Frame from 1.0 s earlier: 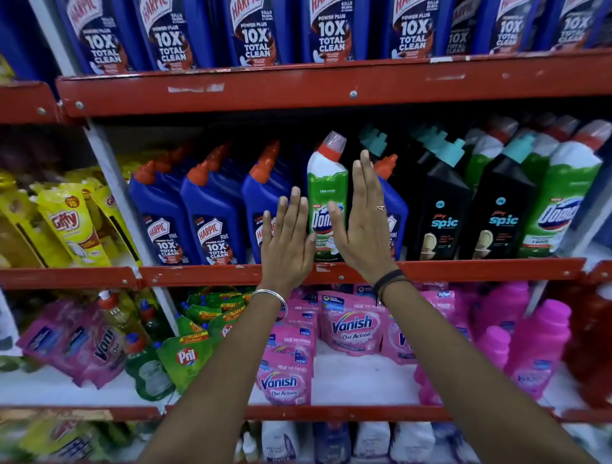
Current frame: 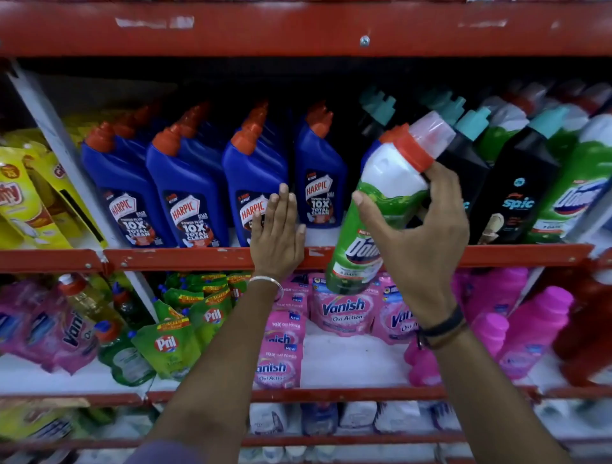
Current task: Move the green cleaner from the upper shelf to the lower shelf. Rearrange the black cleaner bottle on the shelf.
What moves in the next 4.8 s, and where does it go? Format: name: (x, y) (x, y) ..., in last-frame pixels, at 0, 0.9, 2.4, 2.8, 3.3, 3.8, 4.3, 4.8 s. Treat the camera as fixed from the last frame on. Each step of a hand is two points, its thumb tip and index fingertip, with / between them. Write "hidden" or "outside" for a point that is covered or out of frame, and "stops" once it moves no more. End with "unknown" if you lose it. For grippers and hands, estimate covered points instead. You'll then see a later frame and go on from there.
green Domex cleaner bottle: (381, 209) (352, 334) (353, 338) stops
black Spic bottle with teal cap: (516, 187) (516, 187) (516, 187) (515, 173) (518, 187) (443, 171) (386, 184) (387, 183)
blue Harpic bottle with orange cap: (393, 192) (393, 192) (313, 186) (323, 190) stops
right hand: (362, 187)/(413, 161) (335, 328)/(370, 308) (291, 172)/(332, 152) (507, 126)/(554, 121) (506, 154)/(553, 150) (429, 115)/(474, 104) (365, 151)/(407, 141) (374, 186)/(414, 173)

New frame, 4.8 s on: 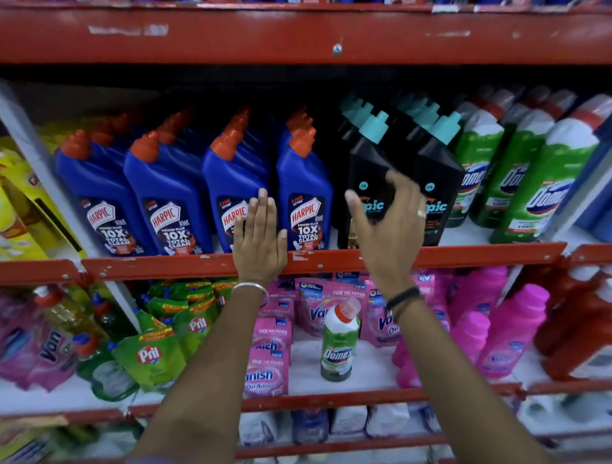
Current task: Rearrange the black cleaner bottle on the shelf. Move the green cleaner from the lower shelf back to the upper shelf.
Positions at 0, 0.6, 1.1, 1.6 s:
green Domex cleaner bottle: (339, 341) (340, 335) (409, 270) (535, 150)
right hand: (352, 190)/(391, 177) (319, 342)/(351, 329) (376, 274)/(414, 261) (495, 148)/(546, 143)

